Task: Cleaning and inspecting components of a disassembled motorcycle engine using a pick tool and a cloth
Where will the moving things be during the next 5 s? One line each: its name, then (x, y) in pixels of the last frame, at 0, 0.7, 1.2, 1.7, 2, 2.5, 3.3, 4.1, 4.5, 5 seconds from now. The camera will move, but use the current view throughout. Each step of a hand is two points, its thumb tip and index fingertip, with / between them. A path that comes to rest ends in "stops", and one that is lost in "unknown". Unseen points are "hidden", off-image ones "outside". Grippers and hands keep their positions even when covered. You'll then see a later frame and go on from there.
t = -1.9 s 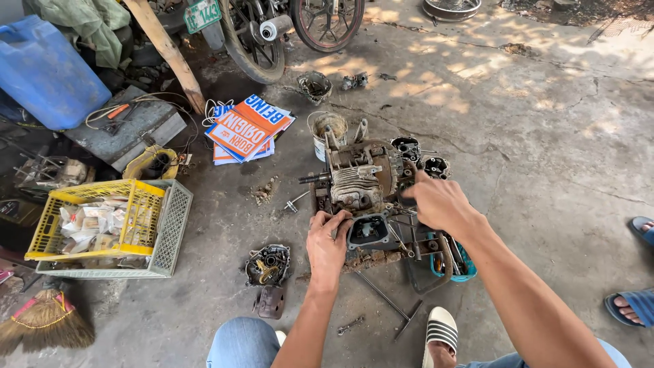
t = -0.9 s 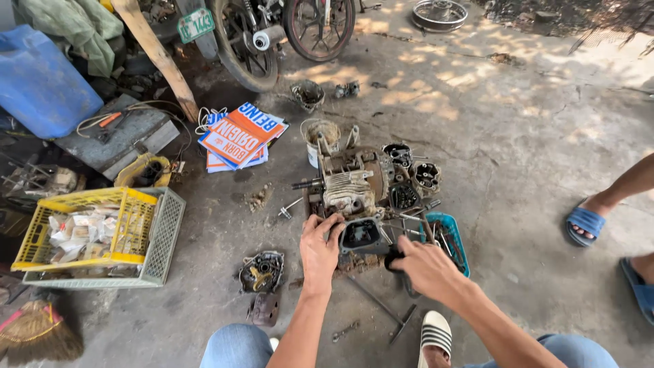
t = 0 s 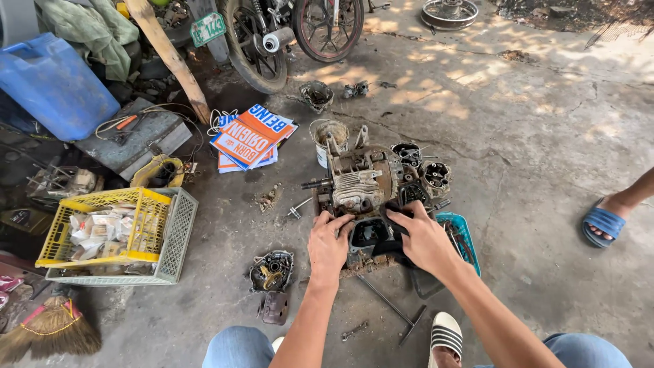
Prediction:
black cloth: (394, 233) (455, 229) (396, 209) (397, 209) (412, 226) (402, 217) (412, 203) (414, 195) (422, 203) (418, 218)
right hand: (405, 234)/(385, 216) (444, 209)/(428, 199) (415, 224)/(399, 219) (412, 228)/(398, 216) (438, 233)/(413, 236) (428, 231)/(395, 221) (417, 217)/(403, 206) (418, 193)/(402, 181) (422, 191)/(413, 181) (414, 206)/(398, 206)

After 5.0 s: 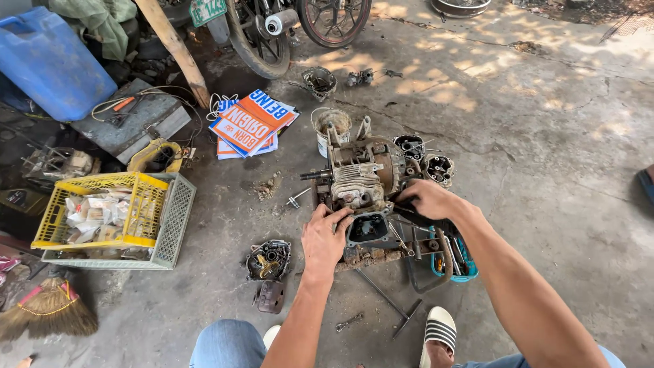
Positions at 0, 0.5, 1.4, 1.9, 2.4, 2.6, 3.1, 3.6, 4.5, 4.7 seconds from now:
black cloth: (419, 216) (426, 218) (399, 252) (395, 259) (349, 308) (330, 281) (326, 307) (335, 314) (313, 288) (312, 319)
right hand: (415, 203)/(399, 202) (417, 213)/(408, 206) (395, 227)/(391, 218) (387, 233)/(380, 238) (349, 299)/(351, 279) (332, 263)/(351, 250) (326, 270)/(349, 239) (332, 280)/(351, 242) (295, 240)/(348, 232) (287, 267)/(322, 244)

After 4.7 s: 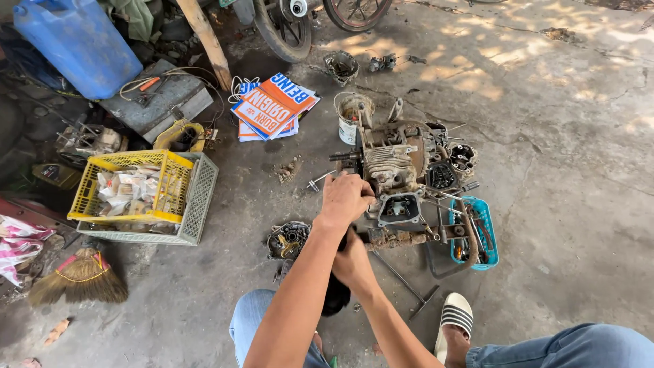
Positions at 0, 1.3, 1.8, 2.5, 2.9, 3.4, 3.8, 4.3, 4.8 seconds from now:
black cloth: (336, 290) (387, 267) (376, 286) (355, 283) (389, 305) (462, 225) (446, 239) (439, 222) (457, 223)
left hand: (372, 199)/(372, 198) (364, 222)/(362, 220) (353, 211)/(351, 208) (369, 201)/(369, 198) stops
right hand: (314, 240)/(346, 221) (379, 261)/(388, 221) (371, 251)/(366, 214) (354, 246)/(363, 220) (371, 282)/(373, 254) (429, 215)/(411, 190) (417, 219)/(403, 183) (409, 197)/(385, 180) (420, 200)/(409, 189)

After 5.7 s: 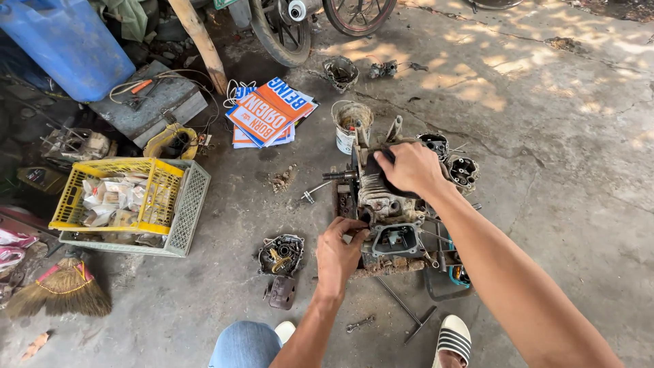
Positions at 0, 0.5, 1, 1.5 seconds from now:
black cloth: (388, 174) (360, 176) (447, 205) (416, 321)
left hand: (367, 231)/(366, 229) (364, 233)/(363, 230) (368, 233)/(368, 228) (331, 236)/(326, 225)
right hand: (377, 160)/(394, 170) (353, 180)/(363, 176) (440, 199)/(444, 181) (414, 303)/(425, 291)

